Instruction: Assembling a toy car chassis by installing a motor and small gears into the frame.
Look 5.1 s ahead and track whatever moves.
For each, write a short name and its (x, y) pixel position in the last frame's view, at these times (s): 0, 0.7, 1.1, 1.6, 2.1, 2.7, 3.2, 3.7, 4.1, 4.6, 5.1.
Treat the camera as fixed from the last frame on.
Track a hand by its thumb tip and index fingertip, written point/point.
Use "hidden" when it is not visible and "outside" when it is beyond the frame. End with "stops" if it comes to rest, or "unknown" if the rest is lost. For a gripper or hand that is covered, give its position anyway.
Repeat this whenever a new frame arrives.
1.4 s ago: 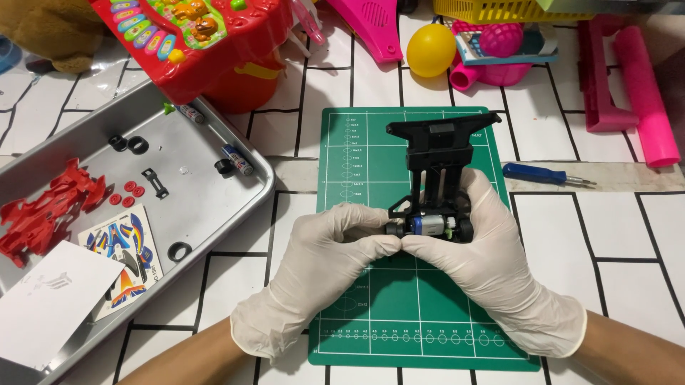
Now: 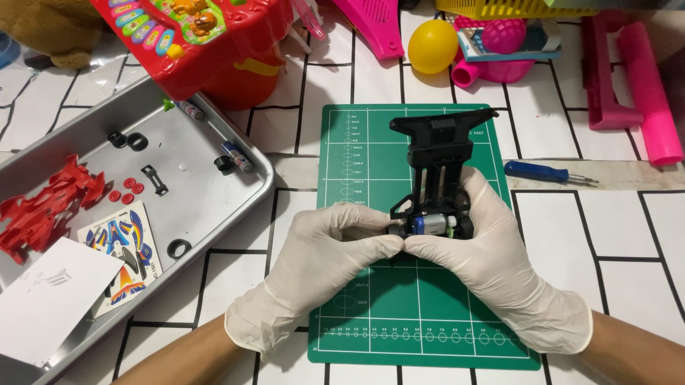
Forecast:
left hand: (397, 245)/(390, 226) (398, 249)/(384, 230) (395, 254)/(382, 233) (395, 256)/(381, 234) (393, 253)/(383, 236) (396, 246)/(392, 215) (397, 250)/(389, 223) (399, 254)/(388, 234) (398, 256)/(390, 240) (398, 257)/(389, 240) (404, 258)/(396, 209)
right hand: (401, 240)/(421, 179) (398, 244)/(420, 189) (400, 247)/(421, 184) (398, 249)/(418, 188) (399, 248)/(416, 184) (408, 235)/(426, 180) (411, 239)/(428, 176) (411, 244)/(426, 181) (408, 247)/(424, 184) (407, 247)/(423, 184) (411, 230)/(425, 174)

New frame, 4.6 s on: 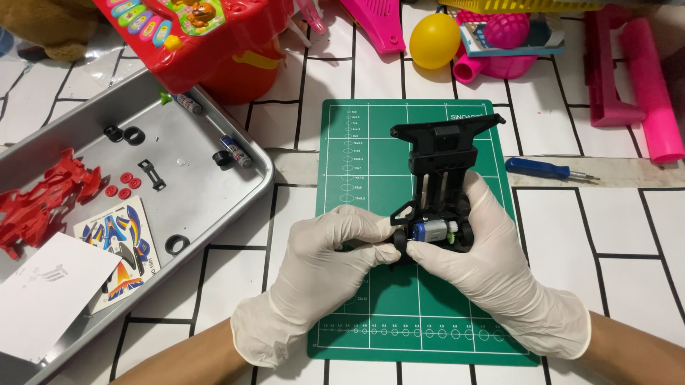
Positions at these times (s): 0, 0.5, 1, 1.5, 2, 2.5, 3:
black toy car chassis with motor and wheels: (440, 180) (446, 166) (434, 171) (433, 174) (434, 171) (436, 167) (442, 162)
left hand: (398, 254)/(389, 236) (404, 254)/(397, 205) (399, 256)/(387, 227) (399, 258)/(386, 241) (400, 256)/(388, 235) (399, 251)/(388, 222) (398, 243)/(395, 207)
right hand: (407, 244)/(424, 180) (411, 227)/(426, 170) (409, 237)/(421, 171) (403, 239)/(419, 174) (402, 236)/(418, 173) (405, 233)/(420, 171) (409, 226)/(423, 168)

